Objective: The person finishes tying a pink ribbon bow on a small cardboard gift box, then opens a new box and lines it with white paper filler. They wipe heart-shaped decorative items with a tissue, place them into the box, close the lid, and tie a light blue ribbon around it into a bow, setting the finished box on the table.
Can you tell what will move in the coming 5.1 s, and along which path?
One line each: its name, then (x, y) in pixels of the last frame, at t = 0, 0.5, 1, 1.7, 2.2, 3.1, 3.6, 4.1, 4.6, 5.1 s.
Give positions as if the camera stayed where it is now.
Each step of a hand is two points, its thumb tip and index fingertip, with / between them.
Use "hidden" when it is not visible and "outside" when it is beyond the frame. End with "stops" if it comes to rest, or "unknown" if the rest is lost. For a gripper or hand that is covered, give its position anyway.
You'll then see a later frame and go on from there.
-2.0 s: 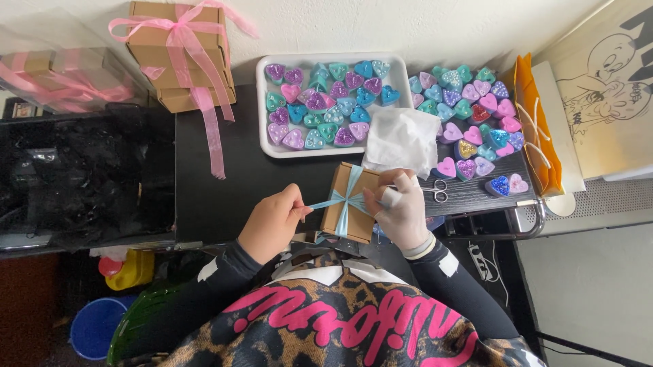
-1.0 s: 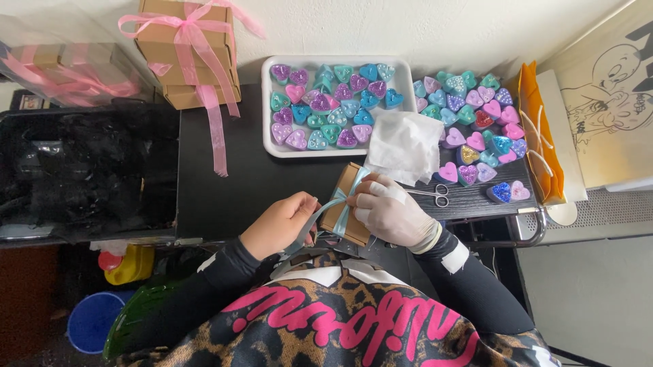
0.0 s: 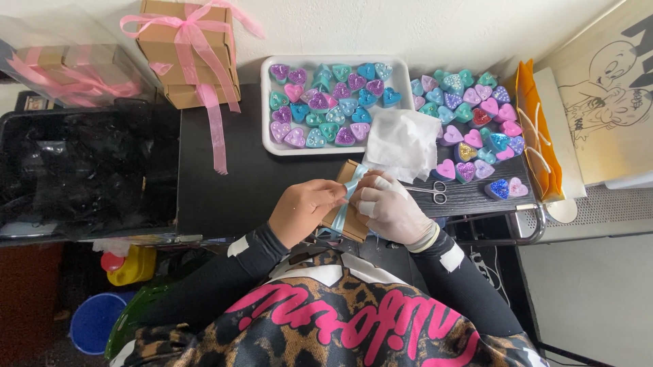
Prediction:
left hand: (343, 204)/(347, 192) (345, 202)/(344, 181) (345, 200)/(342, 182) (347, 202)/(340, 183) (347, 203)/(356, 182) (342, 205)/(355, 186) (343, 208)/(356, 175) (344, 211)/(355, 178) (349, 216)/(355, 191) (349, 216)/(350, 188)
right hand: (363, 218)/(360, 210) (359, 213)/(363, 211) (367, 200)/(383, 202) (345, 171)/(351, 175) (348, 219)/(333, 197) (357, 210)/(365, 204) (355, 213)/(354, 203) (352, 209)/(365, 206) (360, 211)/(365, 201) (355, 209)/(367, 203)

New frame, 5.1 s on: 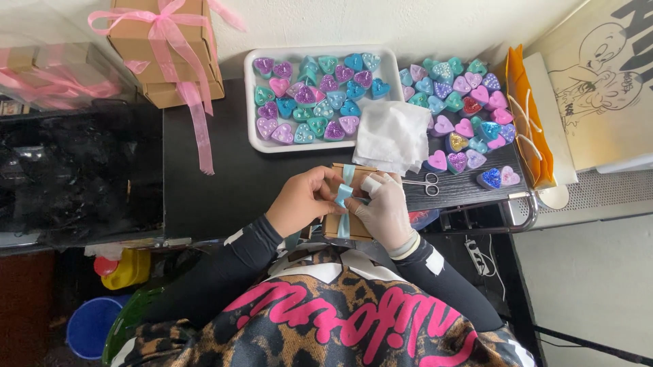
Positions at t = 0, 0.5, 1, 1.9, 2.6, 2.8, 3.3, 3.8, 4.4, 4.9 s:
small cardboard gift box: (352, 202) (353, 201) (352, 202) (355, 207) (355, 206) (357, 206) (357, 199) (340, 211) (349, 207) (354, 204)
light blue ribbon: (345, 196) (344, 203) (345, 197) (349, 205) (350, 206) (351, 207) (350, 201) (336, 217) (343, 212) (348, 207)
left hand: (342, 211)/(342, 183) (337, 209)/(337, 204) (343, 211)/(344, 201) (344, 219)/(340, 211) (317, 211)/(305, 214) (315, 215)/(304, 219) (323, 216)/(314, 221) (305, 254)/(292, 259) (341, 213)/(343, 187) (349, 221)/(351, 183)
right hand: (347, 204)/(359, 198) (347, 208)/(343, 191) (352, 207)/(352, 192) (353, 227)/(349, 189) (383, 192)/(387, 196) (386, 189)/(386, 193) (375, 193)/(376, 178) (371, 187)/(373, 180) (359, 184)/(361, 184) (361, 182)/(363, 186)

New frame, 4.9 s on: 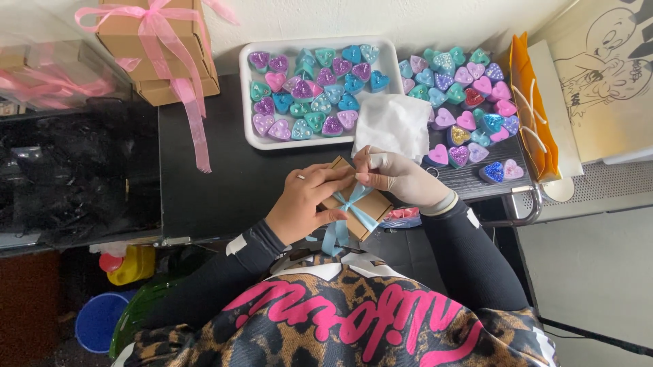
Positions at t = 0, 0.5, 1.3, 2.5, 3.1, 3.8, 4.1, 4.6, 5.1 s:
small cardboard gift box: (353, 201) (355, 202) (355, 204) (351, 200) (350, 198) (350, 199) (347, 205) (338, 199) (304, 173)
light blue ribbon: (347, 205) (348, 206) (348, 209) (349, 205) (349, 204) (351, 206) (349, 217) (339, 209) (310, 185)
left hand: (348, 219)/(350, 179) (347, 220)/(343, 191) (347, 223)/(349, 190) (335, 242)/(324, 236) (316, 190)/(307, 183) (330, 203)/(312, 152) (332, 217)/(309, 158) (324, 213)/(301, 159) (293, 195)/(261, 153)
right hand: (360, 179)/(362, 183) (368, 156)/(358, 162) (367, 154)/(361, 162) (363, 163)/(364, 160) (379, 200)/(399, 155) (373, 246)/(388, 166) (358, 181)/(362, 141) (345, 160)/(337, 124) (342, 230)/(346, 172)

